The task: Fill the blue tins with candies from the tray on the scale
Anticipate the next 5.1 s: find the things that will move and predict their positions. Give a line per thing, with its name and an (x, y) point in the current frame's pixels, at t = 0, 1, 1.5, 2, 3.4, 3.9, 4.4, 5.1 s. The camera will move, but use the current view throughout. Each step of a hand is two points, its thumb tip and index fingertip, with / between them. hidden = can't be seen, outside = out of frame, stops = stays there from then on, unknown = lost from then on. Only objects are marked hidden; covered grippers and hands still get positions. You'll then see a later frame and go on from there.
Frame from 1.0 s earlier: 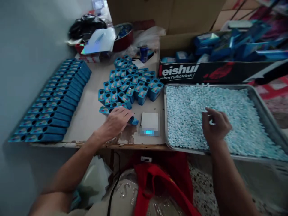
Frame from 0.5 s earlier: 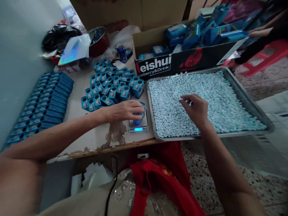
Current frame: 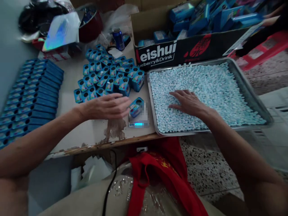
blue candy tin: (136, 107) (136, 107) (136, 107) (129, 107) hidden hidden hidden hidden
blue candy tin: (100, 109) (100, 109) (100, 109) (100, 109) (100, 109) (100, 109) (100, 109) (97, 102)
left hand: (122, 111)/(128, 114) (137, 117)/(129, 104) (136, 115)/(129, 103) (129, 108)/(127, 100) unknown
right hand: (169, 106)/(168, 95) (181, 91)/(182, 95) (155, 98)/(155, 99) (160, 90)/(162, 89) unknown

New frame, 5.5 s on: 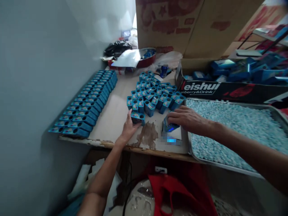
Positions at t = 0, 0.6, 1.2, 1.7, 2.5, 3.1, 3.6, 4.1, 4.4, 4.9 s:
blue candy tin: (170, 124) (173, 123) (179, 122) (179, 122) (179, 122) (179, 122) (180, 129) (90, 137) (90, 137) (104, 130)
blue candy tin: (138, 118) (139, 116) (139, 116) (139, 116) (139, 116) (139, 116) (139, 116) (139, 116) (138, 121) (177, 123)
left hand: (140, 123)/(131, 109) (138, 128)/(133, 119) (152, 131)/(151, 124) (155, 133)/(158, 125) (165, 126)/(165, 112) (176, 128)/(178, 111) (179, 135)/(182, 128) (94, 136)/(91, 131) (92, 138)/(93, 132) (110, 127)/(109, 117)
right hand: (175, 117)/(168, 123) (180, 129)/(176, 137) (196, 135)/(193, 124) unknown

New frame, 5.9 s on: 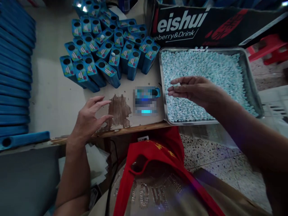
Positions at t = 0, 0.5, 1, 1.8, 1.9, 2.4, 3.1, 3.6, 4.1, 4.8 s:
left hand: (114, 114)/(111, 102) (126, 111)/(127, 100) (126, 109)/(126, 98) (124, 106)/(124, 96) (126, 106)/(125, 96) (131, 113)/(130, 101) (148, 101)/(144, 83) (146, 102)/(137, 84) (136, 106)/(128, 87) (140, 101)/(139, 81)
right hand: (172, 89)/(172, 84) (158, 92)/(159, 86) (160, 90)/(153, 97) (178, 87)/(173, 83) (176, 102)/(169, 94) (182, 95)/(182, 93) (182, 81)/(180, 85) (180, 81)/(174, 85) (154, 96)/(148, 94) (184, 95)/(185, 91)

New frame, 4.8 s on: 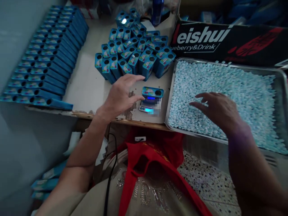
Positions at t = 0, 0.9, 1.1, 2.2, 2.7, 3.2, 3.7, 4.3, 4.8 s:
blue candy tin: (152, 95) (153, 96) (153, 95) (69, 85) (61, 97) (60, 96) stops
blue candy tin: (148, 66) (148, 66) (148, 66) (143, 76) (151, 93) (153, 92) (153, 92) (153, 92) (175, 86)
left hand: (143, 97)/(146, 79) (145, 102)/(151, 83) (145, 100)/(150, 82) (69, 88)/(70, 78) (55, 97)/(63, 90) unknown
right hand: (191, 103)/(194, 100) (181, 94)/(180, 94) (184, 105)/(180, 106) (141, 69)/(152, 76) (156, 92)/(158, 95) (186, 92)/(188, 93) (184, 107)/(185, 108) (221, 84)/(221, 96) (229, 51)/(196, 66)

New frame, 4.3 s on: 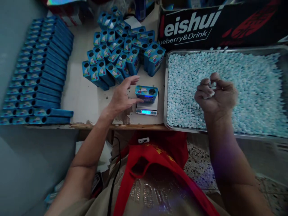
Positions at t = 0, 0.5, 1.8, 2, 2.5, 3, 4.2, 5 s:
blue candy tin: (146, 94) (168, 85) (145, 98) (145, 98) (145, 98) (147, 97) (145, 95) (146, 98)
left hand: (145, 100)/(139, 79) (168, 95)/(167, 80) (141, 101)/(135, 86) (130, 95)/(125, 86) (135, 94)/(131, 87) (141, 104)/(138, 86) (147, 99)/(141, 88) (110, 94)/(101, 88)
right hand: (217, 75)/(219, 88) (219, 40)/(186, 61) (185, 101)/(184, 92) (187, 101)/(182, 97) (191, 104)/(191, 102) (188, 103)/(187, 100) (181, 89)/(182, 88) (168, 93)/(176, 96)

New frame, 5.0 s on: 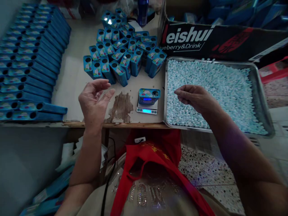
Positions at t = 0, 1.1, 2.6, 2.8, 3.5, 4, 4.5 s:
blue candy tin: (149, 97) (102, 80) hidden (49, 95) stops
blue candy tin: (157, 64) (157, 64) (157, 64) (157, 64) (157, 64) (169, 87) (174, 86)
left hand: (117, 89)/(107, 82) (106, 85)/(105, 73) (83, 92)/(84, 74) (105, 86)/(102, 77) (136, 96)/(133, 80) (172, 93)/(170, 83) (176, 93)/(174, 83)
right hand: (171, 92)/(177, 95) (167, 66)/(161, 60) (183, 104)/(182, 97) (181, 105)/(177, 97) (205, 77)/(206, 86) (223, 39)/(193, 58) (228, 46)/(205, 63)

